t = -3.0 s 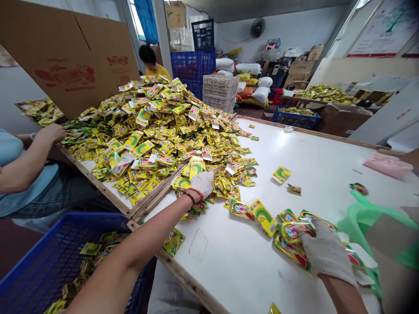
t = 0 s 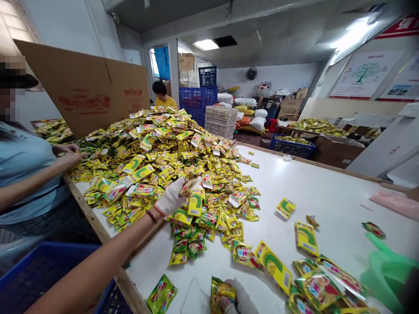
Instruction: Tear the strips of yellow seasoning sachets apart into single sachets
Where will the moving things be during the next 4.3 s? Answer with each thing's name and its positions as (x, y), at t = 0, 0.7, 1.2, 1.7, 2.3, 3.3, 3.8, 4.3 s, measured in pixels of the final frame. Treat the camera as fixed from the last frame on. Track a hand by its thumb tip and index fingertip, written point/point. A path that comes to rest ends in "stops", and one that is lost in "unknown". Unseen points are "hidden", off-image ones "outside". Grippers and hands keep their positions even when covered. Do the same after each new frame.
bunch of small yellow sachets: hidden hidden (232, 283) (260, 284) (252, 305) hidden hidden hidden
yellow-green printed pouch: (118, 189) (111, 190) (197, 212) (209, 305) (224, 309) outside (301, 288) (301, 292)
left hand: (186, 194)/(188, 182) (157, 193)/(157, 189) (192, 201)/(185, 212) (189, 299)/(205, 287) outside/(222, 302) outside/(231, 313) (216, 248)/(217, 246) (226, 233)/(224, 225)

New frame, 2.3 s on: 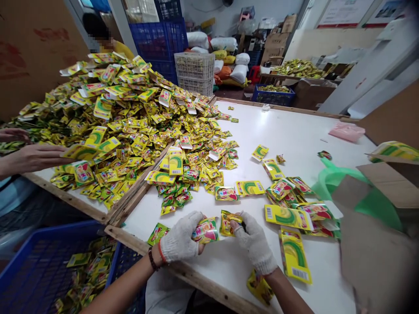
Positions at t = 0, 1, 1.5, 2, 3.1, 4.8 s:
yellow-green printed pouch: (206, 230) (214, 236) (265, 204) stops
yellow-green printed pouch: hidden (104, 148) (104, 148) (104, 148) (104, 148) (83, 140)
left hand: (203, 242)/(206, 227) (209, 249)/(214, 232) (198, 195)/(199, 193) (207, 182)/(205, 177) (174, 208)/(175, 202) (110, 139)/(110, 138)
right hand: (234, 220)/(234, 218) (228, 252)/(218, 251) (271, 208)/(270, 206) (235, 196)/(238, 185) (188, 207)/(186, 204) unknown

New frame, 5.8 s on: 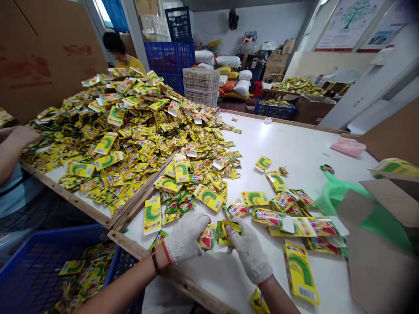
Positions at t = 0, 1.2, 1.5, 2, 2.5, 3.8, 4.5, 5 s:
yellow-green printed pouch: (207, 236) (236, 253) (235, 272) (234, 279) (234, 281) hidden hidden hidden
yellow-green printed pouch: (236, 210) (236, 210) (236, 210) (236, 210) (236, 210) (223, 259) (230, 281) (231, 283)
left hand: (204, 246)/(209, 225) (236, 265)/(234, 237) (228, 260)/(223, 245) (229, 257)/(228, 244) (229, 253)/(224, 262) (229, 245)/(223, 234) (231, 256)/(231, 255) (234, 265)/(230, 272)
right hand: (227, 225)/(226, 227) (236, 257)/(234, 267) (245, 262)/(241, 246) (241, 259)/(239, 245) (242, 258)/(236, 261) (240, 267)/(234, 259) (243, 258)/(236, 254) (248, 271)/(237, 266)

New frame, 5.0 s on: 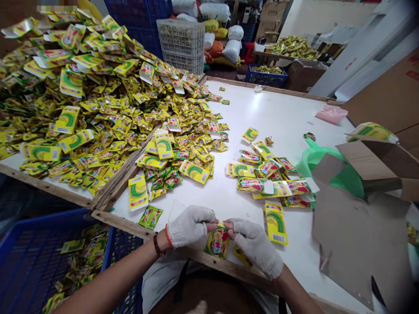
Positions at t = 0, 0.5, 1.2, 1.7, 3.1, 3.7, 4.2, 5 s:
yellow-green printed pouch: (194, 171) (194, 172) (210, 217) (211, 237) (207, 238) (118, 259) hidden hidden
yellow-green printed pouch: (137, 191) (137, 191) (137, 191) (137, 191) (137, 191) (134, 200) (172, 216) (211, 232)
right hand: (231, 230)/(221, 227) (205, 190)/(204, 173) (223, 218)/(225, 210) (220, 225)/(214, 224) (218, 229)/(214, 224) (165, 251)/(159, 243) (187, 230)/(177, 213) (222, 231)/(219, 224)

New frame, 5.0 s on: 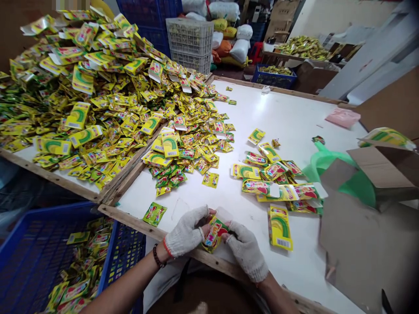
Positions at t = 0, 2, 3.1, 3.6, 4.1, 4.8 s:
yellow-green printed pouch: (258, 187) (249, 184) (210, 238) (210, 237) hidden hidden
yellow-green printed pouch: hidden (235, 211) (235, 211) (235, 211) (232, 221) (219, 242)
left hand: (213, 226)/(215, 214) (191, 215)/(192, 197) (211, 218)/(211, 223) (212, 229)/(209, 234) unknown
right hand: (226, 232)/(222, 225) (256, 189)/(259, 176) (221, 223)/(215, 218) (223, 233)/(215, 225) (243, 223)/(224, 212) (233, 238)/(233, 221)

